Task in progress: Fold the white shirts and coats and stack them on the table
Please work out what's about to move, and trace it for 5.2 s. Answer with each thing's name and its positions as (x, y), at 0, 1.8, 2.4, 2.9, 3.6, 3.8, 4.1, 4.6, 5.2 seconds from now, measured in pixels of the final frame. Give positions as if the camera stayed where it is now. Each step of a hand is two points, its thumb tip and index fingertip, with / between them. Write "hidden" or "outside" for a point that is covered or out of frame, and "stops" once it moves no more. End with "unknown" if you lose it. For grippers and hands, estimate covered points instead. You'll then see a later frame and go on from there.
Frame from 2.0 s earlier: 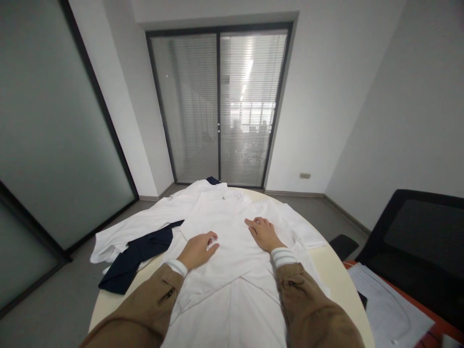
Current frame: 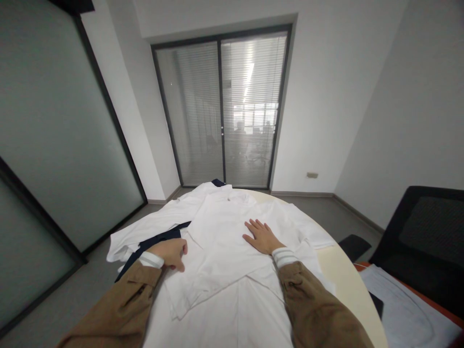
white coat: (233, 268) (235, 269) (242, 271) (246, 273) (248, 275) (249, 275) (249, 276) (250, 274) (242, 266)
left hand: (181, 268)/(185, 253) (190, 242)/(186, 236) (205, 237)/(214, 219) (229, 245)/(235, 230) (224, 275)/(231, 263) (225, 285)/(232, 289) (222, 310)/(230, 309) (245, 329)/(244, 313) (221, 249)/(225, 239)
right hand: (244, 236)/(246, 223) (234, 244)/(231, 231) (211, 285)/(207, 252) (233, 227)/(229, 229) (231, 232)/(230, 230) unknown

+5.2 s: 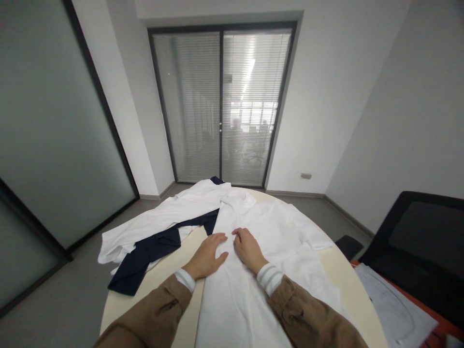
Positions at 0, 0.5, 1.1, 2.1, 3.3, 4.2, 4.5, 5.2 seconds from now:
white coat: (248, 271) (242, 266) (238, 251) hidden (256, 278) (256, 278) (258, 280) (260, 282)
left hand: (225, 252)/(228, 241) (215, 228)/(217, 224) (214, 226)/(217, 224) (216, 226)/(218, 223) (238, 282)/(237, 247) (244, 298)/(249, 260) (242, 289)/(250, 262) (239, 289)/(249, 262)
right hand: (238, 237)/(233, 234) (231, 208)/(231, 210) (225, 197)/(226, 198) unknown

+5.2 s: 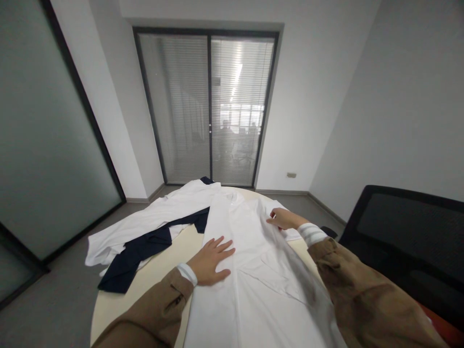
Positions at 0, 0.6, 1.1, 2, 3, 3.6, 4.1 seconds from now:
white coat: (246, 268) (238, 266) (237, 266) (235, 265) (236, 260) (237, 259) (235, 262)
left hand: (228, 275)/(237, 251) (228, 275)/(237, 251) (227, 275)/(237, 250) (235, 281)/(251, 270) (249, 318)/(254, 315) (258, 284)/(256, 290) (241, 266)/(227, 263)
right hand: (268, 222)/(271, 222) (240, 226)/(242, 222) (236, 237)/(233, 231) (238, 243)/(231, 230) (243, 246)/(238, 238) (242, 243)/(237, 238) (240, 250)/(234, 243)

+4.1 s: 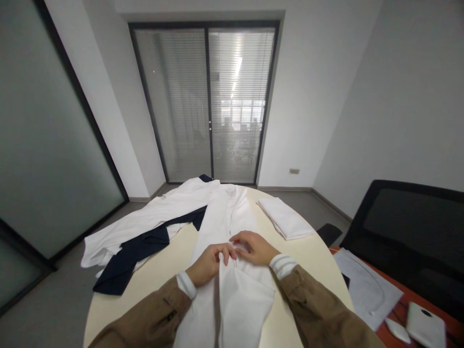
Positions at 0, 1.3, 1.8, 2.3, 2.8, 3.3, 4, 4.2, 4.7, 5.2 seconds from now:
left hand: (237, 270)/(222, 265) (242, 323)/(248, 311) (234, 287)/(250, 280) (236, 285)/(248, 286) (234, 278)/(244, 283) (245, 330)/(276, 318) outside (253, 325)/(255, 319) (239, 277)/(243, 261) (243, 289)/(243, 281)
right hand: (237, 251)/(231, 243) (235, 249)/(234, 250) (238, 246)/(230, 243) (238, 243)/(234, 244) (240, 238)/(237, 238) (240, 240)/(237, 240) (238, 247)/(233, 249) (238, 248)/(234, 249) (235, 256)/(229, 242) (234, 245)/(232, 245)

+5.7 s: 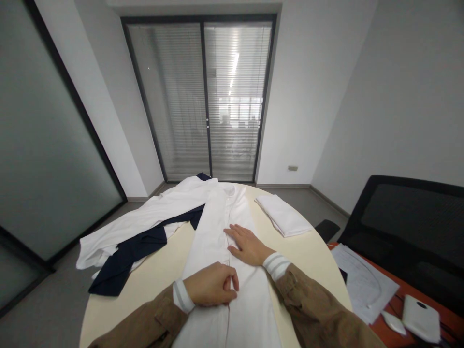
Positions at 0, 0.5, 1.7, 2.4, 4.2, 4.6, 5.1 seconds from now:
white coat: (229, 264) (230, 263) (227, 244) (227, 245) (234, 266) stops
left hand: (233, 298)/(237, 296) (242, 284)/(249, 271) (237, 281)/(243, 253) (237, 282)/(242, 252) (247, 282)/(250, 254) (245, 284)/(254, 263) (219, 237)/(221, 227)
right hand: (231, 249)/(226, 230) (234, 242)/(228, 231) (246, 188)/(247, 189) (245, 191)/(246, 186) (239, 222)/(237, 213) (241, 233)/(240, 220) (236, 240)/(239, 228)

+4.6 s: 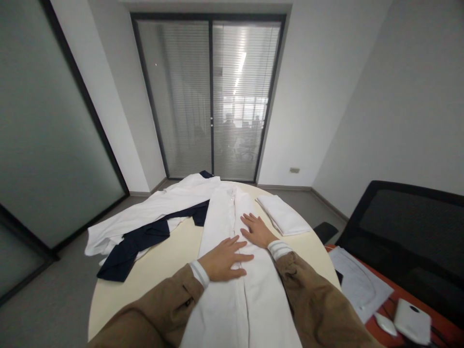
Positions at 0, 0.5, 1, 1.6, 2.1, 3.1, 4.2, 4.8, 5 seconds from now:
white coat: (235, 265) (235, 265) (235, 265) (233, 252) (233, 249) (235, 269) (242, 266) (240, 270) (240, 270)
left hand: (245, 276)/(254, 258) (221, 232)/(223, 223) (207, 217)/(206, 211) (211, 213)/(211, 213) (217, 206)/(215, 204) (209, 224)/(215, 229) (216, 243)/(218, 237) (211, 227)/(208, 221) (206, 222)/(199, 217)
right hand: (242, 230)/(242, 217) (237, 236)/(240, 225) (253, 218)/(254, 211) (250, 213)/(250, 212) (251, 197)/(251, 200) (259, 245)/(250, 239) (258, 234)/(253, 235) (260, 234)/(259, 236) (261, 248)/(249, 236)

